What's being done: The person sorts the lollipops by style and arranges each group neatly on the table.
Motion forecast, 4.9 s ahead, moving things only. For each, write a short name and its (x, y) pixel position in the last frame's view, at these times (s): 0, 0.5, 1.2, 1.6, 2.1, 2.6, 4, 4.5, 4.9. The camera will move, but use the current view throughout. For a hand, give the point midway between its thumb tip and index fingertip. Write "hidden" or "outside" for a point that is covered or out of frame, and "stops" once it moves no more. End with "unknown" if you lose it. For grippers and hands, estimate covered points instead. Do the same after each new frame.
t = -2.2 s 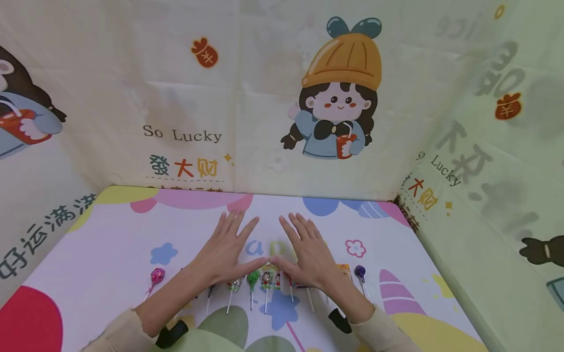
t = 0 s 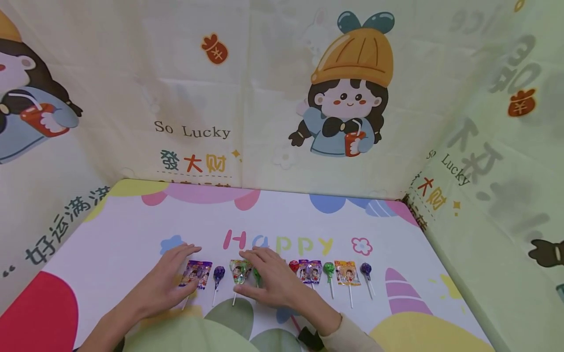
purple flat-packet lollipop: (197, 275) (197, 275) (197, 275) (199, 275) (200, 275) (199, 273) (204, 244) (209, 232) (213, 227)
left hand: (198, 269) (189, 276) (196, 281) (197, 284) (196, 282) (199, 282) (204, 250) (209, 237) (212, 232)

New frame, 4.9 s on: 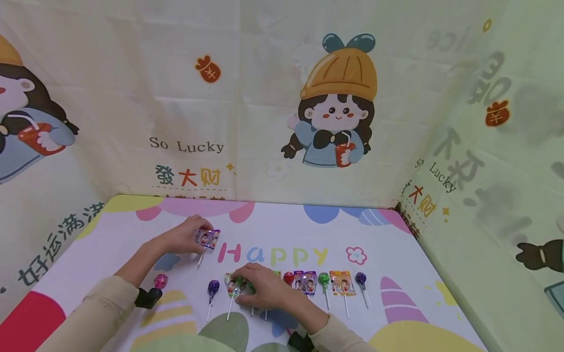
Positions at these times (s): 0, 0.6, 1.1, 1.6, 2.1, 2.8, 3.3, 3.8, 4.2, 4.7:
green flat-packet lollipop: (235, 285) (235, 285) (235, 285) (235, 283) (238, 280) (234, 262) (232, 249) (231, 242) stops
right hand: (230, 293) (231, 293) (231, 291) (231, 290) (233, 287) (230, 267) (226, 254) (227, 246) stops

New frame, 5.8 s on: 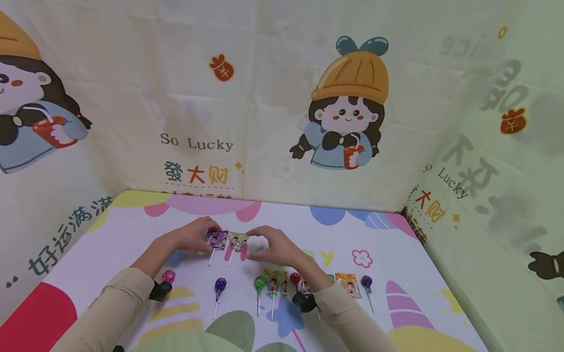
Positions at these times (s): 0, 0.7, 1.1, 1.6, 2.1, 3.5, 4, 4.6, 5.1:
right hand: (246, 248) (256, 259) (264, 264) (271, 269) (273, 275) (271, 287) stops

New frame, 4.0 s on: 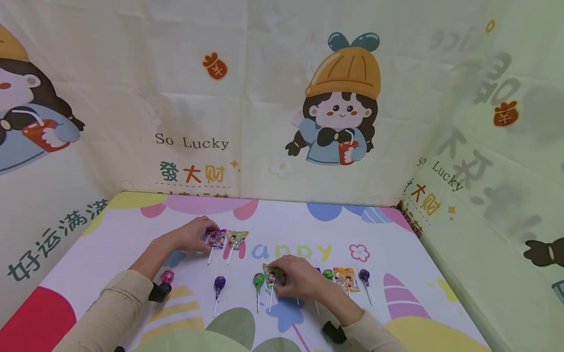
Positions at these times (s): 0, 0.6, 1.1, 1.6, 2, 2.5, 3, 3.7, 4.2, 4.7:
green flat-packet lollipop: (275, 277) (275, 277) (277, 275) (277, 270) (279, 259) (272, 247) (264, 241) (260, 239) stops
right hand: (270, 281) (271, 279) (272, 280) (273, 274) (273, 262) (265, 251) (258, 245) stops

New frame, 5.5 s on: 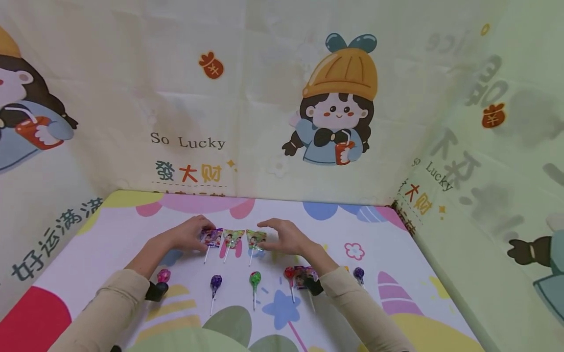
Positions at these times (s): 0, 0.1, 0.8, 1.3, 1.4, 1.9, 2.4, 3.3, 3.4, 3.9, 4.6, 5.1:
right hand: (257, 238) (258, 238) (268, 244) (282, 253) (284, 255) (292, 261) (299, 268) (304, 281) (304, 282) (304, 282) (304, 281) (304, 272)

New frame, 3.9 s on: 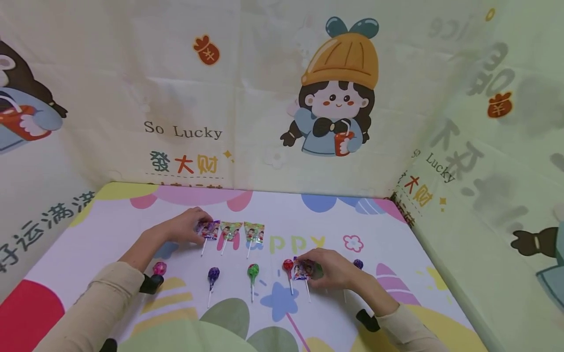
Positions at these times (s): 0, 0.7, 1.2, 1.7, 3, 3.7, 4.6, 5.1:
purple flat-packet lollipop: (303, 269) (305, 268) (304, 260) (301, 249) (282, 233) (277, 234) stops
right hand: (303, 275) (303, 273) (303, 265) (300, 253) (281, 237) (274, 240) (278, 243) (288, 247)

